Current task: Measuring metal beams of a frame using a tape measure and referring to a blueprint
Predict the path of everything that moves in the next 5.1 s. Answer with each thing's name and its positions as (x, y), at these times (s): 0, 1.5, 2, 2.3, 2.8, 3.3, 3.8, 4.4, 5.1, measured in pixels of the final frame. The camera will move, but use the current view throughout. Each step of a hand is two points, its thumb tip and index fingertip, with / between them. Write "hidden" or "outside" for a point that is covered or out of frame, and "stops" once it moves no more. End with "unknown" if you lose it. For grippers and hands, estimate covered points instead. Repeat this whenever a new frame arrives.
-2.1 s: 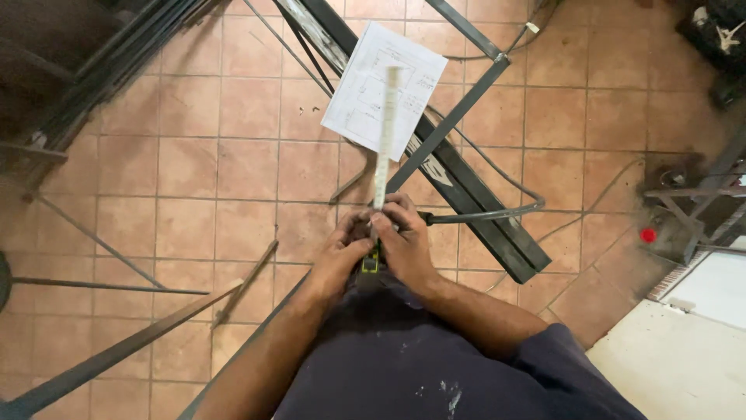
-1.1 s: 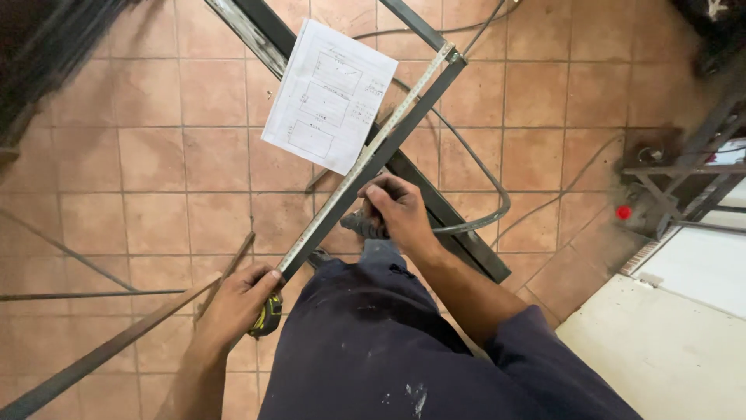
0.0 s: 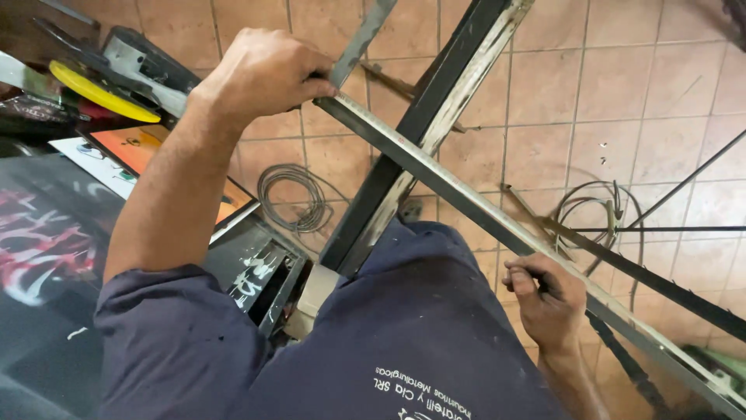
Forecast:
yellow and black tape measure: (294, 98) (278, 75) (279, 74) (278, 71) (252, 47) (348, 150) (497, 268) (552, 299) (527, 303)
left hand: (331, 88)/(320, 85) (327, 65)/(322, 68) (333, 70)/(323, 69) (333, 67)/(325, 71) (308, 66)/(317, 69) (397, 163)/(389, 162) (536, 277)/(524, 270) (578, 294)/(562, 294) (550, 295)/(539, 299)
right hand: (519, 268)/(513, 266) (347, 219)/(346, 221) (322, 188)/(324, 192) (325, 188)/(325, 192) (362, 222)/(365, 218) (451, 359)/(445, 351) (560, 412)/(551, 399) outside outside

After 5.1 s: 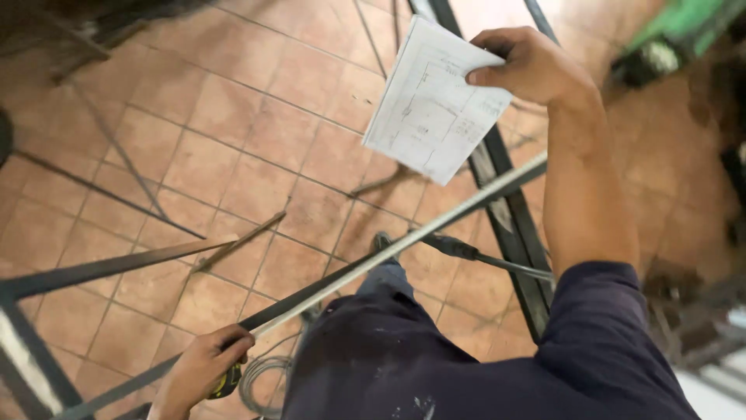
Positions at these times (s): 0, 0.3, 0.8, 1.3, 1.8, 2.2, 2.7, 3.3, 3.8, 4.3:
yellow and black tape measure: (225, 379) outside outside outside outside outside outside outside outside outside
white paper blueprint notebook: (438, 100) (255, 278) outside outside outside (18, 379) (91, 284) (83, 291) outside outside
left hand: (250, 341)/(250, 352) (204, 389)/(210, 375) outside outside outside outside outside outside/(23, 418) outside outside
right hand: (469, 82)/(464, 66) (308, 229)/(294, 176) (135, 371)/(132, 351) outside/(115, 391) outside (29, 361)/(52, 331) (81, 267)/(99, 248) (96, 274)/(109, 260) outside outside

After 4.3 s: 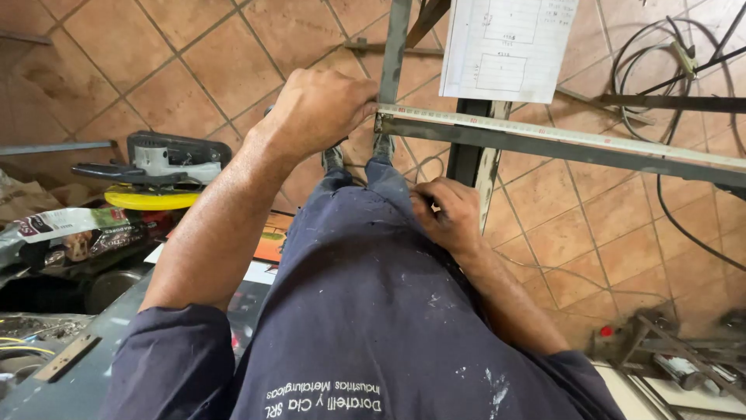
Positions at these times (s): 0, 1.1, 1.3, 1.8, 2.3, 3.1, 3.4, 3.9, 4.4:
yellow and black tape measure: (330, 138) (330, 135) (330, 132) (330, 134) (329, 134) (320, 140) (320, 145) (315, 139) (283, 143)
left hand: (377, 109)/(364, 103) (379, 105)/(365, 103) (381, 97)/(365, 98) (374, 100)/(365, 102) (370, 101)/(361, 102) (363, 111)/(355, 118) (364, 120)/(359, 127) (359, 122)/(352, 122) (333, 122)/(331, 138)
right hand: (414, 192)/(418, 194) (412, 191)/(417, 193) (413, 191)/(418, 195) (406, 194)/(414, 191) (408, 193)/(413, 191) (471, 182)/(461, 181) (504, 184)/(493, 184) (520, 169)/(502, 177) (637, 169)/(624, 160)

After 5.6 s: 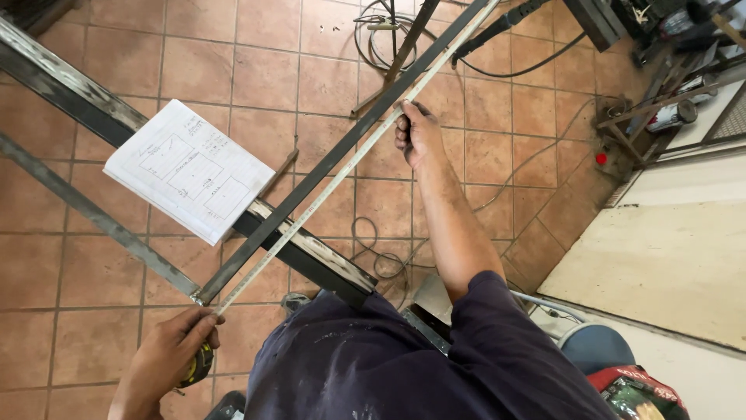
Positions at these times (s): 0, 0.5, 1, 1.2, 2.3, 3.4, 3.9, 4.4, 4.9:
yellow and black tape measure: (195, 364) (194, 334) (204, 337) stops
left hand: (209, 315)/(220, 326) (201, 285)/(197, 297) (204, 290)/(205, 299) stops
right hand: (404, 103)/(399, 108) (342, 184)/(341, 188) (278, 275)/(271, 272) (261, 301)/(234, 283) (257, 300)/(225, 285) (253, 307)/(216, 293) stops

